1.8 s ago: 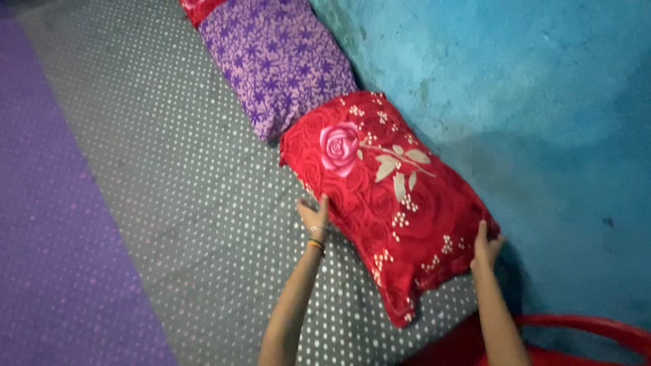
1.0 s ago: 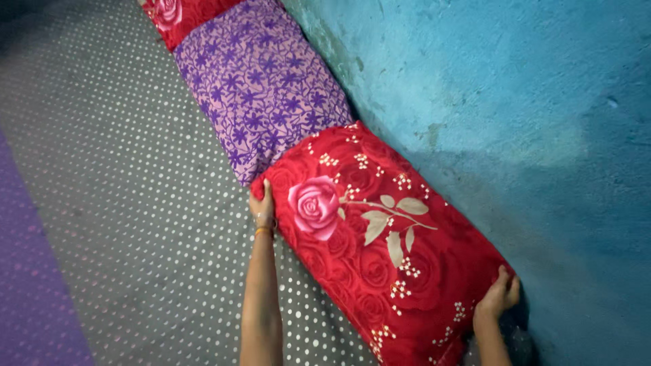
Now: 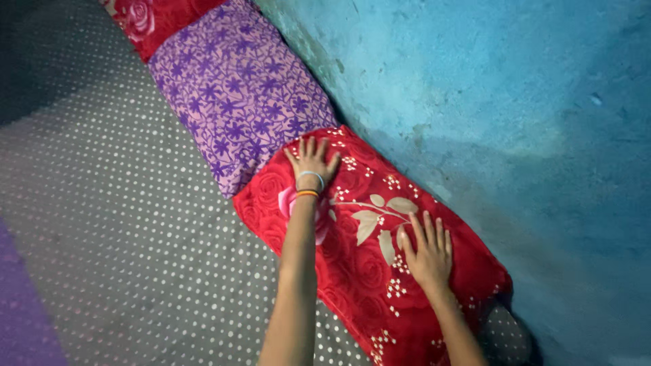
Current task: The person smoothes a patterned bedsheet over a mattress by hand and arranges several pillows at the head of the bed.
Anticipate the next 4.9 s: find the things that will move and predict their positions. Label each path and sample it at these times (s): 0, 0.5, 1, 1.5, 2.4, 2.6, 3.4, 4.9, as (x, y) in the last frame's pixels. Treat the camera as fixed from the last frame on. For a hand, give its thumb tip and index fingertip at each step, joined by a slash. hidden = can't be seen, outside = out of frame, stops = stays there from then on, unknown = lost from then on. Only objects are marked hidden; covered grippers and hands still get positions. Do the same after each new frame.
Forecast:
red rose-print pillow: (371, 244) (371, 254) (380, 251) stops
dotted and striped bedsheet: (117, 234) (117, 234) (117, 234) (117, 234) outside outside outside outside
left hand: (341, 157)/(329, 138) (381, 231)/(371, 206) outside/(436, 348) outside outside outside outside outside
right hand: (402, 236)/(413, 213) (424, 263)/(437, 239) (469, 335)/(488, 316) (476, 349)/(484, 338) outside outside outside outside

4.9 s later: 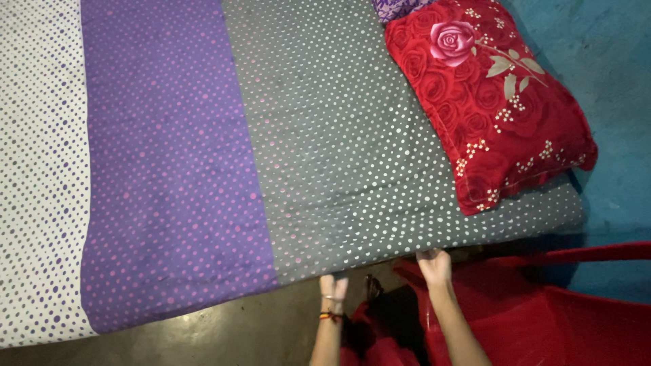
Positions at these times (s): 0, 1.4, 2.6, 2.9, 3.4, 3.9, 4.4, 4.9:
dotted and striped bedsheet: (219, 147) (231, 165) (252, 169) (250, 170) (221, 173) (174, 186) (143, 189) (127, 171)
left hand: (326, 251)/(329, 241) (342, 237)/(348, 228) (379, 214)/(369, 191) (377, 219)/(365, 194) (351, 215)/(342, 191) (275, 247)/(262, 225) (210, 231)/(199, 213) (203, 235)/(190, 215)
right hand: (435, 238)/(431, 227) (399, 211)/(388, 205) (410, 203)/(415, 187) (410, 201)/(416, 182) (395, 199)/(399, 183) (302, 262)/(284, 247) (244, 223)/(234, 202) (231, 263)/(214, 249)

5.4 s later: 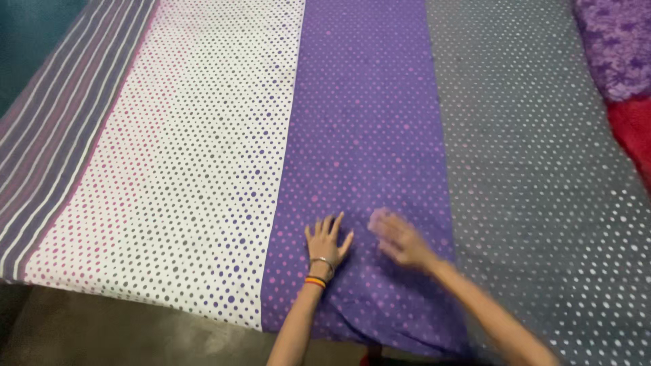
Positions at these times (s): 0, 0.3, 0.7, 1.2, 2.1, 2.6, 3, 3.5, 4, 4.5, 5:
dotted and striped bedsheet: (331, 158) (328, 159) (320, 166) (305, 170) (292, 165) (275, 175) (271, 170) (271, 160) (253, 146) (253, 143) (242, 143)
left hand: (353, 236)/(339, 214) (336, 214)/(320, 192) (329, 215)/(319, 199) (318, 246)/(312, 227) (289, 218)/(283, 201) (244, 232)/(235, 215) (227, 226)/(205, 218) (282, 186)/(276, 166) (221, 185)/(209, 171) (265, 155)/(264, 138) (199, 158)/(188, 150)
right hand: (381, 245)/(373, 226) (388, 183)/(396, 162) (338, 226)/(333, 208) (323, 261)/(319, 238) (304, 203)/(311, 182) (298, 213)/(296, 195) (299, 214)/(299, 196) (297, 217)/(300, 197) (306, 201)/(310, 184) (291, 145)/(303, 133) (226, 174)/(227, 156)

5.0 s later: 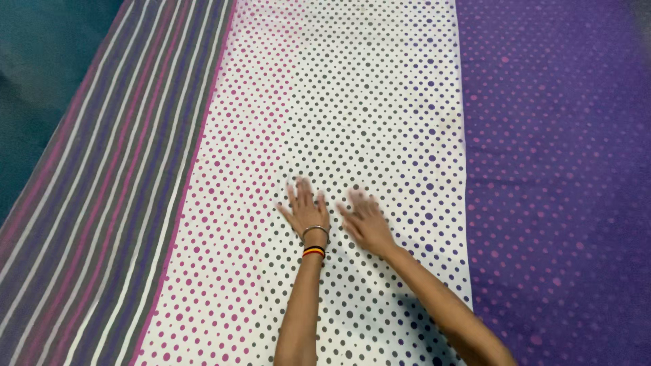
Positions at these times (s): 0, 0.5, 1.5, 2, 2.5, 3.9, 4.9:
dotted and striped bedsheet: (376, 178) (377, 189) (362, 163) (354, 204) (337, 233) (294, 211) (291, 174)
left hand: (320, 193)/(303, 178) (415, 195)/(407, 171) (286, 180)/(270, 165) (360, 250)/(356, 223) (286, 271)/(278, 244) (198, 246)/(182, 221) (164, 246)/(144, 225)
right hand: (353, 215)/(354, 192) (473, 178)/(488, 162) (313, 217)/(304, 199) (381, 232)/(386, 210) (291, 290)/(286, 266) (247, 264)/(258, 237) (260, 255)/(271, 229)

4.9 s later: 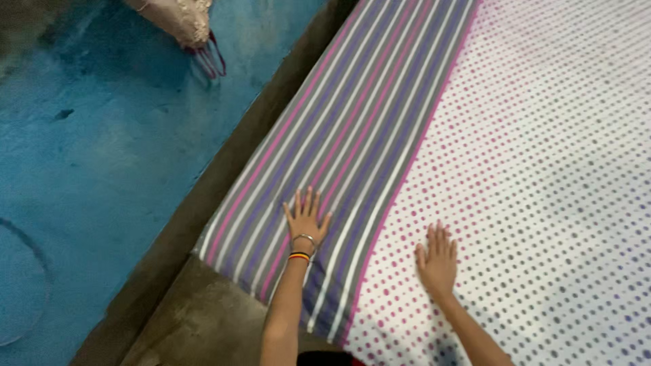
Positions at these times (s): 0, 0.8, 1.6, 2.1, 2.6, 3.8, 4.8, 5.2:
dotted and striped bedsheet: (478, 183) (420, 168) (420, 163) (408, 171) (398, 177) (442, 239) (454, 259) (492, 271)
left hand: (329, 212)/(317, 189) (284, 204)/(275, 180) (245, 224)/(249, 229) (264, 224)/(265, 222) (243, 221)/(246, 217) (313, 266)/(321, 271) (343, 287)/(335, 293) (416, 340)/(417, 335)
right hand: (419, 246)/(434, 225) (298, 250)/(311, 221) (311, 290)/(306, 285) (339, 279)/(336, 274) (313, 260)/(312, 251) (431, 337)/(428, 327) (423, 345)/(408, 353) outside

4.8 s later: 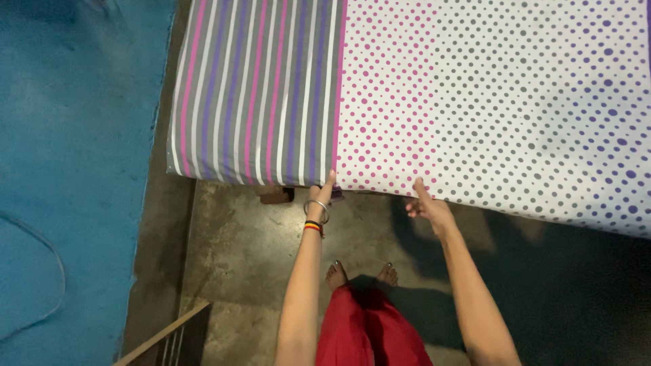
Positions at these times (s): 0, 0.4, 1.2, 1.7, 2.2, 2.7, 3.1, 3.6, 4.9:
dotted and striped bedsheet: (422, 102) (457, 97) (518, 96) (526, 99) (543, 96) (545, 86) (534, 65) (493, 61) outside
left hand: (334, 170)/(331, 184) (409, 180)/(411, 184) (434, 172)/(445, 208) (575, 225)/(554, 230) (576, 194)/(559, 193) (545, 176)/(540, 149) (525, 167)/(517, 141) (418, 152)/(411, 130) (276, 98)/(256, 81)
right hand: (417, 183)/(408, 200) (512, 198)/(492, 197) (575, 216)/(562, 215) (612, 211)/(608, 206) (639, 228)/(629, 239) (601, 166)/(609, 144) (595, 168)/(605, 146) (493, 108)/(506, 94) (443, 65)/(457, 52)

